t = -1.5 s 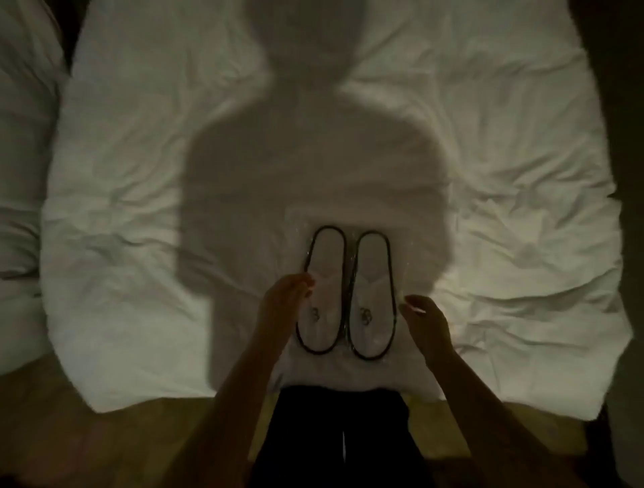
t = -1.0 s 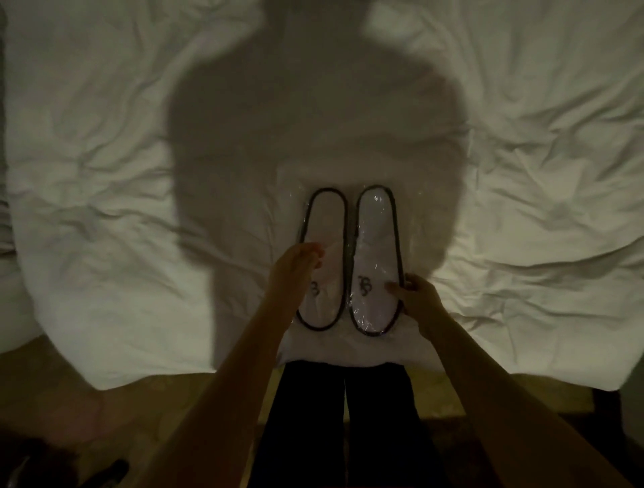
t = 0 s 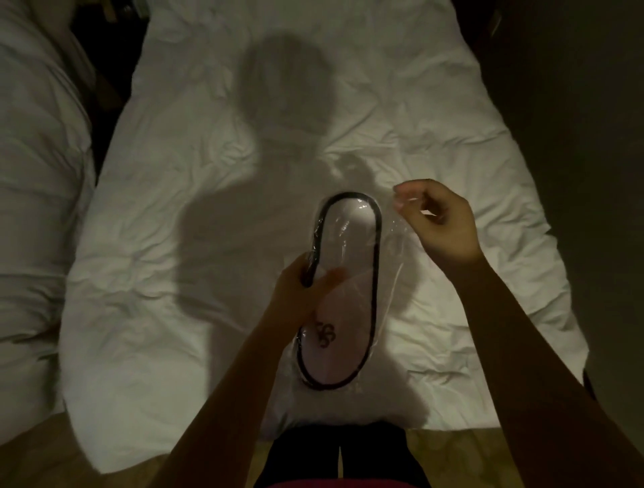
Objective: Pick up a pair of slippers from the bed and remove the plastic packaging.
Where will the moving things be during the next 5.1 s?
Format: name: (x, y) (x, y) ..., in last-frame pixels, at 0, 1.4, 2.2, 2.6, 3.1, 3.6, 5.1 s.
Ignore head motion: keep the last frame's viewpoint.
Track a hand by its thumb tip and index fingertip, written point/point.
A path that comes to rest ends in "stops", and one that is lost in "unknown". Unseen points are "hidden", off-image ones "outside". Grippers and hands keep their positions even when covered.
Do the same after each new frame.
white slipper with dark trim: (341, 291) (353, 257) (437, 135) (388, 289) (378, 300) (367, 308) (340, 287)
white slipper with dark trim: (314, 346) (314, 346) (314, 346) (314, 346) (314, 346) (319, 293) (304, 306)
clear plastic slipper bag: (350, 290) (327, 323) (333, 334) (356, 319) stops
left hand: (346, 269)/(334, 268) (332, 286)/(327, 277) (322, 304)/(322, 304) (359, 285)/(360, 291) (322, 294)/(309, 278) (303, 299)/(298, 307) (316, 312)/(304, 315)
right hand: (395, 200)/(395, 189) (361, 234)/(359, 219) (430, 158)/(443, 143) (390, 287)/(397, 278) (381, 303)/(386, 294) (369, 308)/(374, 301) (339, 281)/(334, 272)

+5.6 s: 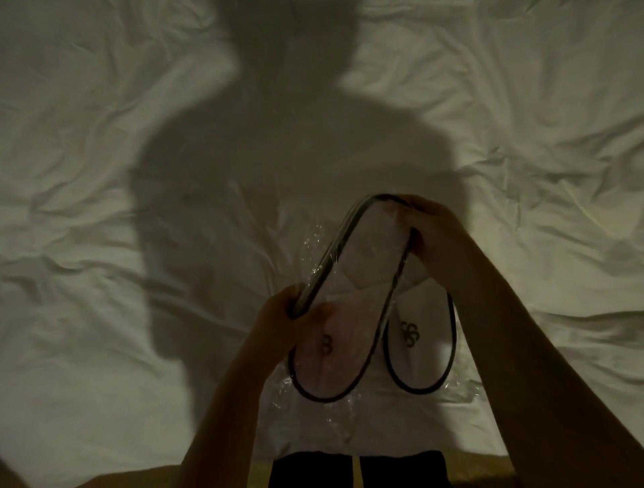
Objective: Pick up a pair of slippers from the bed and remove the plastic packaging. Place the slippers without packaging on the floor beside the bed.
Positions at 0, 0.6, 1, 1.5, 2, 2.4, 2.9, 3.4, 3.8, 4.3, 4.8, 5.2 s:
white slipper with dark trim: (421, 312) (421, 312) (421, 312) (421, 312) (419, 301) (411, 312) (433, 296) outside outside hidden hidden hidden
white slipper with dark trim: hidden hidden hidden hidden hidden hidden (378, 231) (511, 260) outside outside hidden hidden
white slipper with dark trim: (349, 299) (360, 245) (425, 159) (348, 270) (343, 281) (330, 285) (320, 277) stops
clear plastic slipper bag: (330, 327) (319, 339) (295, 320) (283, 287) (283, 287) (283, 287) (283, 287) (283, 287) hidden hidden hidden hidden
left hand: (333, 306)/(321, 310) (335, 315)/(321, 312) (289, 294)/(281, 287) (339, 262)/(342, 258) (336, 273)/(335, 266) (319, 272)/(309, 266) (372, 278)/(375, 271) (610, 334)/(577, 333) outside outside unknown
right hand: (386, 209)/(379, 204) (361, 224)/(358, 222) (442, 132)/(428, 141) (350, 242)/(350, 229) (411, 279)/(447, 264) (407, 289)/(423, 276) (436, 269)/(436, 257) (640, 298)/(631, 285) outside outside unknown

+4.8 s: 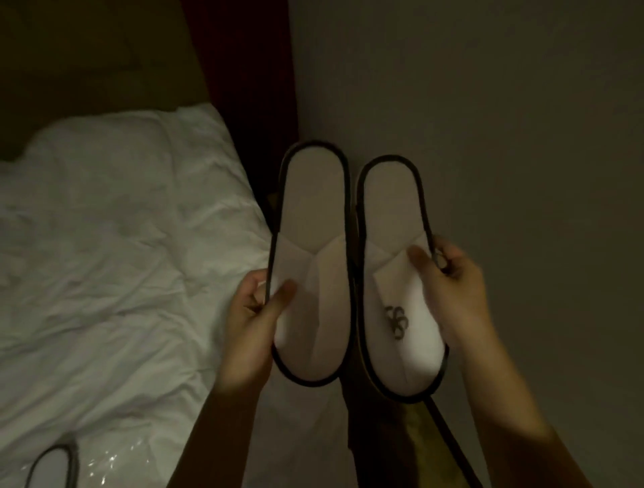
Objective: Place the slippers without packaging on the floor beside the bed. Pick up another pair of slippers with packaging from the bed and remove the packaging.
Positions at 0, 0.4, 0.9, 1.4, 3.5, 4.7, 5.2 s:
white slipper with dark trim: (399, 279) (512, 109) (485, 220) (410, 371) (376, 404) hidden hidden
white slipper with dark trim: (312, 264) (322, 168) (365, 254) (382, 401) (364, 409) hidden hidden
left hand: (290, 282)/(288, 276) (336, 195)/(319, 186) (384, 268)/(372, 265) (375, 394)/(369, 393) (346, 379)/(345, 377) unknown
right hand: (413, 247)/(411, 242) (484, 90)/(492, 68) (457, 208)/(447, 199) (411, 362)/(414, 358) (377, 367)/(377, 364) outside outside

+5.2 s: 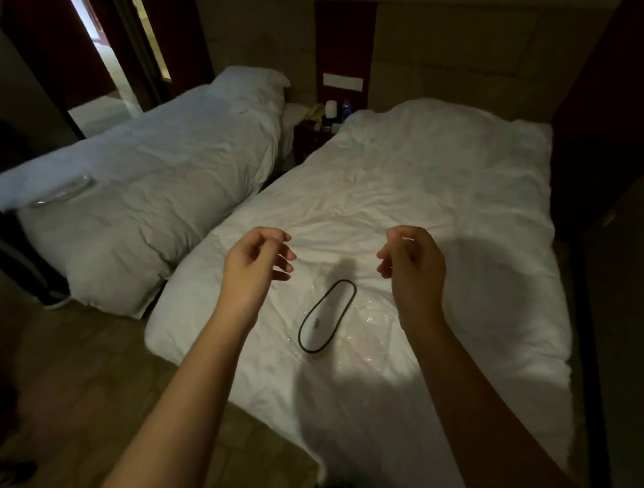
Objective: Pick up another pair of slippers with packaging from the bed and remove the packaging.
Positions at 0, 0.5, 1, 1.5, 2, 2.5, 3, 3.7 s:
white slipper with dark trim: (327, 316) (327, 316) (329, 314) (338, 219) (278, 84) (182, 103) (104, 66) (76, 102)
white slipper with dark trim: hidden hidden hidden hidden hidden hidden (205, 105) (115, 109)
left hand: (277, 241)/(289, 240) (323, 267)/(326, 268) (322, 316)/(315, 315) (327, 224)/(322, 218) (261, 96)/(255, 94) (165, 114)/(168, 111) (83, 77)/(97, 83) (57, 109)/(66, 102)
right hand: (391, 235)/(386, 239) (361, 279)/(361, 280) (330, 327)/(337, 326) (343, 233)/(352, 226) (292, 87)/(283, 94) (188, 117)/(164, 119) (204, 110)/(225, 112) (116, 117)/(133, 109)

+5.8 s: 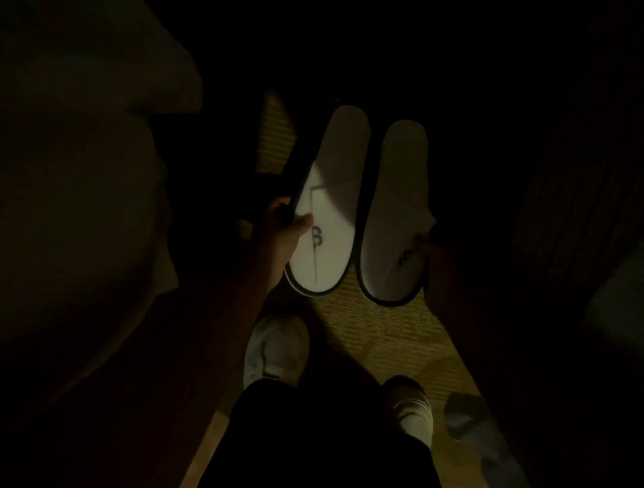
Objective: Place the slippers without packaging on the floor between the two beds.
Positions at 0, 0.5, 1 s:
white slipper with dark trim: (330, 199) (359, 202) (361, 204)
left hand: (309, 220)/(294, 208) (339, 226)/(316, 212) (322, 215)/(312, 198)

